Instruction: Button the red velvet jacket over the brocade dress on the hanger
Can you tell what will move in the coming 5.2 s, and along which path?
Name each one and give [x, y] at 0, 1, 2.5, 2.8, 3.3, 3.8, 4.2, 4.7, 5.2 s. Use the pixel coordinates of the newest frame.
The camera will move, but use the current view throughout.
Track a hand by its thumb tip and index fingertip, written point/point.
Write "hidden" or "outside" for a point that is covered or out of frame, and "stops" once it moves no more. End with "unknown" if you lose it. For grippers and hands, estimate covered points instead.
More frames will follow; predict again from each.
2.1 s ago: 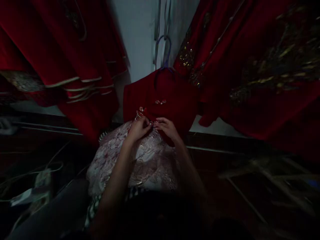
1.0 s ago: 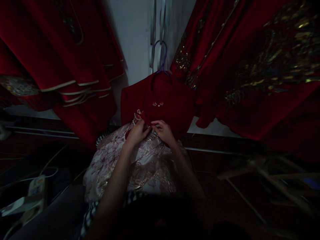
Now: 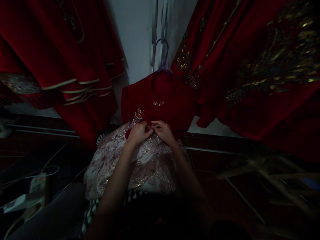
left hand: [152, 129]/[148, 129] [152, 129]/[151, 129] [152, 130]/[150, 128] [153, 128]/[149, 125] [142, 115]/[143, 114] [142, 114]/[143, 114] [156, 109]/[154, 112] [162, 105]/[160, 102] [161, 105]/[160, 102]
right hand: [153, 127]/[150, 123] [153, 128]/[151, 122] [155, 130]/[153, 127] [155, 130]/[153, 128] [155, 136]/[154, 133] [155, 135]/[153, 132] [159, 133]/[157, 130] [171, 136]/[169, 132] [175, 132]/[174, 127]

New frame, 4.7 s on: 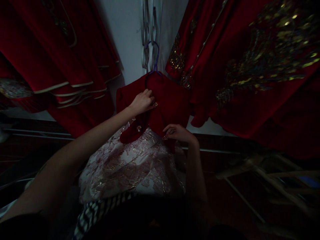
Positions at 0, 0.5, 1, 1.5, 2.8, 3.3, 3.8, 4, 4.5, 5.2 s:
red velvet jacket: [156, 107] [156, 106] [156, 106] [147, 106] [133, 101] [145, 92] [123, 116] [117, 122] [110, 126] [110, 126]
pink brocade dress: [135, 165] [135, 165] [135, 165] [135, 165] [141, 156] [142, 151] [142, 151] [142, 153] stops
left hand: [155, 106]/[153, 103] [155, 106]/[154, 103] [155, 105]/[153, 103] [156, 103]/[155, 89] [133, 103]/[121, 86] [124, 96]/[119, 85] unknown
right hand: [165, 137]/[164, 132] [169, 132]/[168, 128] [166, 131]/[165, 128] [154, 93]/[155, 89] [171, 100]/[181, 95] [177, 94]/[183, 101] [180, 87]/[186, 97] [180, 87]/[184, 96] [185, 92]/[183, 92] [192, 91]/[190, 93]

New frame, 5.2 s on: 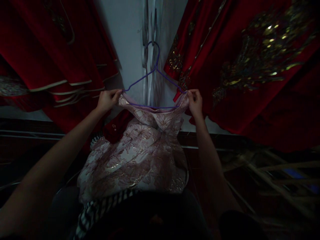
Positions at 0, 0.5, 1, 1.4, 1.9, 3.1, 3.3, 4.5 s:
left hand: [121, 92]/[121, 92] [137, 116]/[138, 117] [157, 116]/[158, 115] [153, 119]/[155, 118] [155, 117]/[157, 117] [120, 93]/[121, 97] [115, 98]/[117, 100] [113, 101]/[116, 100]
right hand: [190, 91]/[188, 93] [196, 105]/[194, 107] [192, 114]/[190, 114] [204, 101]/[201, 102] [196, 95]/[193, 97] [182, 83]/[181, 89] stops

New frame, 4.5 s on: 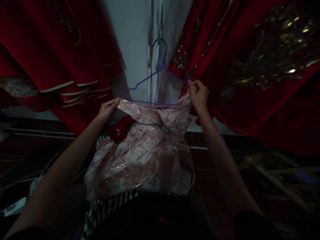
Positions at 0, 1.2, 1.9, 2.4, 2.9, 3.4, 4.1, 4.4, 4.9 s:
red velvet jacket: [121, 129] [121, 129] [119, 122] [140, 107] [135, 104] [134, 106] [136, 107] [135, 107] [147, 95]
pink brocade dress: [147, 151] [149, 150] [151, 151] [152, 155] [144, 160] stops
purple clothes hanger: [163, 67] [162, 68] [161, 68] [160, 68] stops
left hand: [118, 101]/[121, 100] [123, 105]/[122, 102] [115, 102]/[114, 103] [147, 74]/[144, 76] [136, 75]/[134, 75] [135, 81]/[133, 80] [137, 86]/[137, 90] stops
right hand: [190, 81]/[189, 88] [186, 84]/[184, 92] [185, 84]/[184, 92] [183, 88]/[181, 95] [158, 81]/[159, 91] [152, 96]/[154, 101] [161, 103]/[158, 105] [158, 103]/[161, 103] unknown

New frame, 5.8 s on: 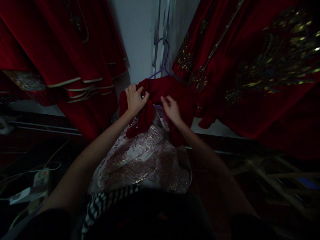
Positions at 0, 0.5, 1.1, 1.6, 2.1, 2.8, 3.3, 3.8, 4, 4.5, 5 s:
red velvet jacket: [158, 97] [158, 97] [159, 104] [159, 104] [160, 103] [160, 104] [160, 101] [160, 103] [159, 102] [159, 105] [158, 105]
left hand: [148, 92]/[146, 91] [150, 103]/[150, 100] [153, 112]/[147, 107] [154, 111]/[152, 110] [155, 110]/[154, 109] [157, 111]/[156, 110] [161, 112]/[161, 109] [153, 114]/[158, 111] [156, 120]/[156, 113] [139, 115]/[138, 113] [142, 116]/[142, 113]
right hand: [162, 96]/[163, 103] [167, 96]/[170, 100] [159, 106]/[159, 105] [157, 109]/[159, 106] [159, 107]/[158, 105] [159, 109]/[160, 104] [160, 107]/[163, 98] [166, 124]/[164, 115] [177, 120]/[176, 115] [157, 132]/[155, 125] [147, 116]/[144, 109]

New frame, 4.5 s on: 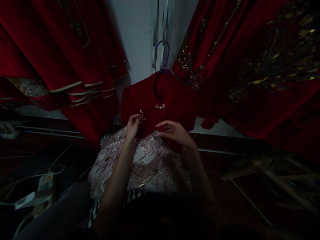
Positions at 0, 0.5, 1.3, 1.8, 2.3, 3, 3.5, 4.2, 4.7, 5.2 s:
left hand: [141, 117]/[140, 115] [143, 118]/[144, 115] [144, 118]/[142, 114] [142, 117]/[143, 115] [144, 116]/[144, 113] [144, 115]/[143, 113] [142, 132]/[141, 129] [138, 129]/[138, 126] [154, 130]/[154, 129] [152, 131]/[151, 127]
right hand: [159, 134]/[157, 127] [149, 118]/[146, 111] [147, 116]/[147, 114] [147, 115]/[146, 114] [147, 114]/[146, 112] [147, 112]/[146, 113] [160, 126]/[158, 125] [162, 132]/[165, 130] [158, 130]/[160, 128] [156, 129]/[157, 127]

